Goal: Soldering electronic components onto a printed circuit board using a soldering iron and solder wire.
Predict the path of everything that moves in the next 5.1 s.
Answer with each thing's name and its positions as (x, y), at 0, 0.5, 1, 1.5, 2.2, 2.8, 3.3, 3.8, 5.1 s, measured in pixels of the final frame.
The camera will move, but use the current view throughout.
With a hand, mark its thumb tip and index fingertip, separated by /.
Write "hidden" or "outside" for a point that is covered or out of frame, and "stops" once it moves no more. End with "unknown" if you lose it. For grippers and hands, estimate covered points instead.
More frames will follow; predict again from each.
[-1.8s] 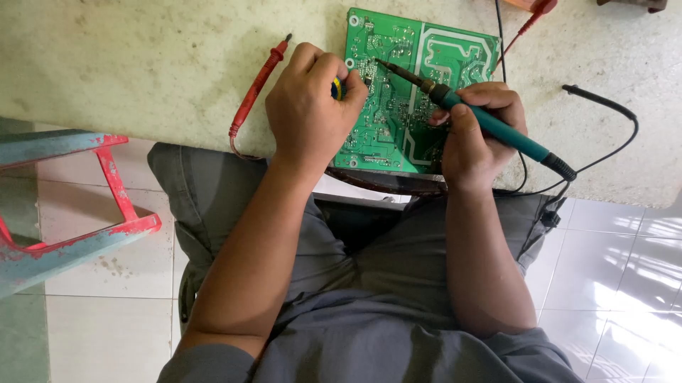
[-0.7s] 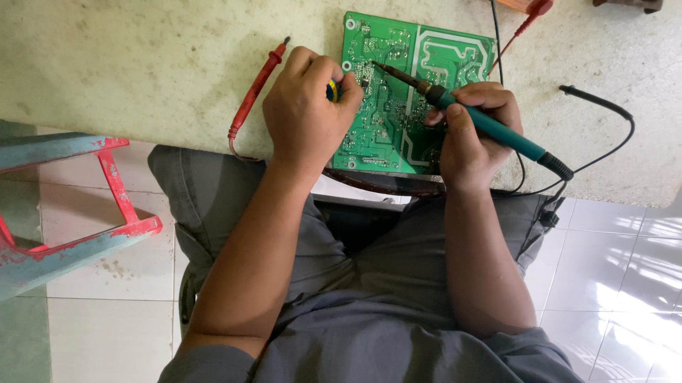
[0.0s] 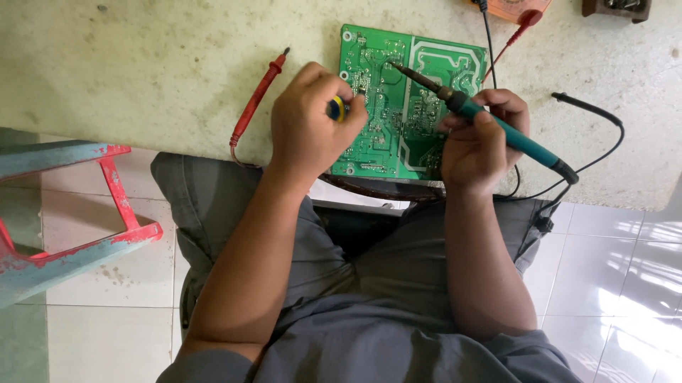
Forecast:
teal soldering iron: (488, 122) (506, 139) (511, 146) (522, 165) (514, 166) stops
yellow and blue solder wire spool: (337, 107) (349, 128) (357, 134) (361, 133) (360, 132) (360, 133) (360, 133) (360, 132) (352, 134)
left hand: (357, 96)/(345, 106) (375, 128)/(358, 131) (378, 131)/(363, 135) (378, 128)/(366, 132) (377, 127)/(366, 131) (377, 128)/(365, 132) (377, 128)/(365, 132) (377, 127)/(366, 131) (363, 129)/(362, 133)
right hand: (481, 117)/(487, 100) (479, 130)/(503, 124) (484, 140)/(499, 139) (496, 162)/(510, 161) (480, 164)/(497, 161) stops

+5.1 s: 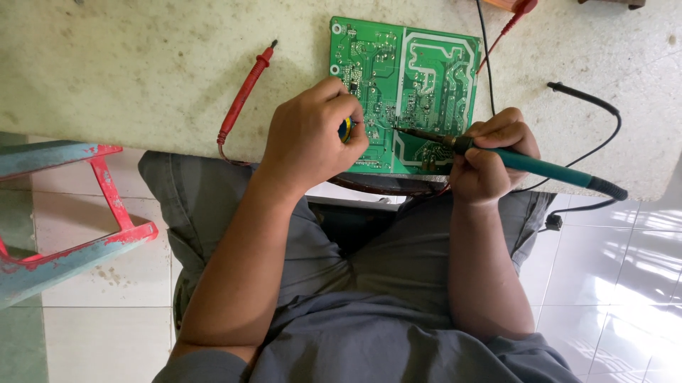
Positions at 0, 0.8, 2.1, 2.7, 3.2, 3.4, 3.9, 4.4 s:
teal soldering iron: (507, 159) (514, 157) (502, 112) (493, 115) stops
yellow and blue solder wire spool: (344, 129) (343, 128) (347, 68) (355, 69) stops
left hand: (354, 123)/(354, 127) (352, 122)/(351, 128) (372, 57)/(353, 64) stops
right hand: (473, 154)/(492, 157) (488, 152)/(505, 154) (484, 108)/(489, 98) (469, 109)/(477, 104) stops

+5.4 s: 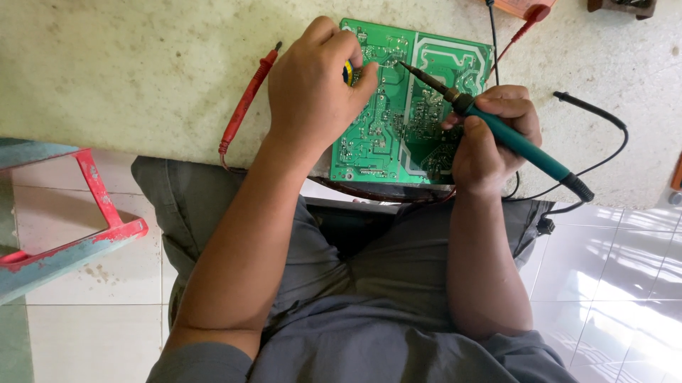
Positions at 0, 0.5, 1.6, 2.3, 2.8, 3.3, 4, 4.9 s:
teal soldering iron: (496, 127) (492, 127) (491, 127) (489, 127) (494, 127) (508, 123) (489, 112) (485, 119)
yellow and blue solder wire spool: (347, 72) (353, 70) (351, 72) (351, 73) (350, 72) (333, 66) (333, 73) (334, 76)
left hand: (369, 62)/(350, 70) (374, 60)/(355, 68) (369, 60)/(353, 69) (370, 60)/(352, 69) (369, 60)/(352, 70) (364, 58)/(339, 68) (361, 65)/(336, 70) (357, 62)/(335, 71)
right hand: (472, 117)/(482, 112) (468, 117)/(478, 112) (468, 118)/(476, 115) (465, 116)/(474, 113) (470, 119)/(479, 112) (494, 121)/(499, 107) (470, 106)/(474, 95) (463, 116)/(468, 106)

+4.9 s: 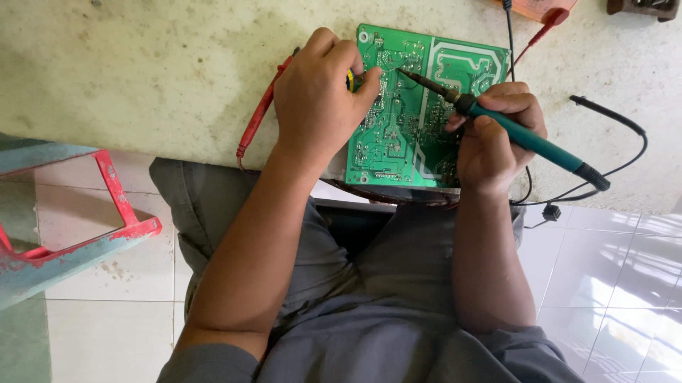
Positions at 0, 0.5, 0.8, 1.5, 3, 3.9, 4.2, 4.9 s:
left hand: (374, 67)/(352, 76) (373, 67)/(351, 78) (371, 67)/(351, 78) (370, 68)/(349, 78) (363, 75)/(344, 86) stops
right hand: (479, 121)/(484, 110) (480, 122)/(484, 109) (478, 122)/(483, 110) (478, 119)/(482, 109) (476, 122)/(480, 112) (470, 125)/(473, 115) stops

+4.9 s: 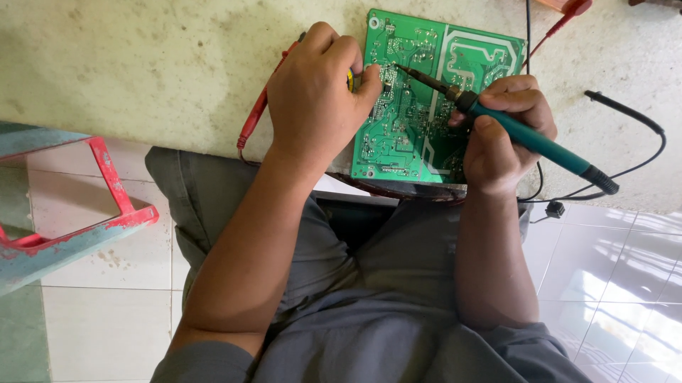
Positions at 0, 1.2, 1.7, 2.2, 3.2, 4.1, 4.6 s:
teal soldering iron: (505, 123) (505, 124) (519, 119) (518, 120) (511, 125) stops
right hand: (483, 116)/(487, 106) (481, 118)/(486, 108) (501, 115)/(507, 104) (499, 114)/(504, 102) (490, 122)/(493, 109) stops

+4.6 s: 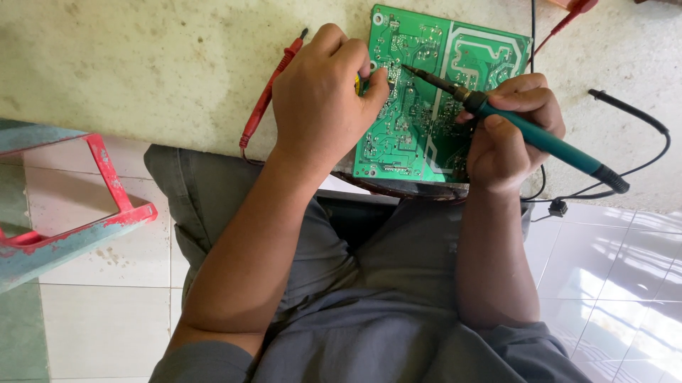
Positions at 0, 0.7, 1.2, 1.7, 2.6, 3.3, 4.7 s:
teal soldering iron: (514, 123) (541, 127) (591, 224) (546, 238) (555, 243) (606, 229) (591, 211)
yellow and blue solder wire spool: (358, 84) (356, 92) (418, 199) (417, 237) (420, 234) (411, 217) (457, 150)
left hand: (377, 64)/(358, 80) (395, 81)/(372, 93) (449, 210)/(444, 210) (442, 261)/(440, 231) (443, 246)/(447, 219) (438, 217)/(430, 198) (482, 142)/(487, 138)
right hand: (492, 119)/(495, 108) (527, 118)/(545, 102) (589, 202)/(583, 196) (484, 240)/(526, 235) (513, 213)/(531, 233) (649, 258)/(611, 201) (579, 189)/(585, 188)

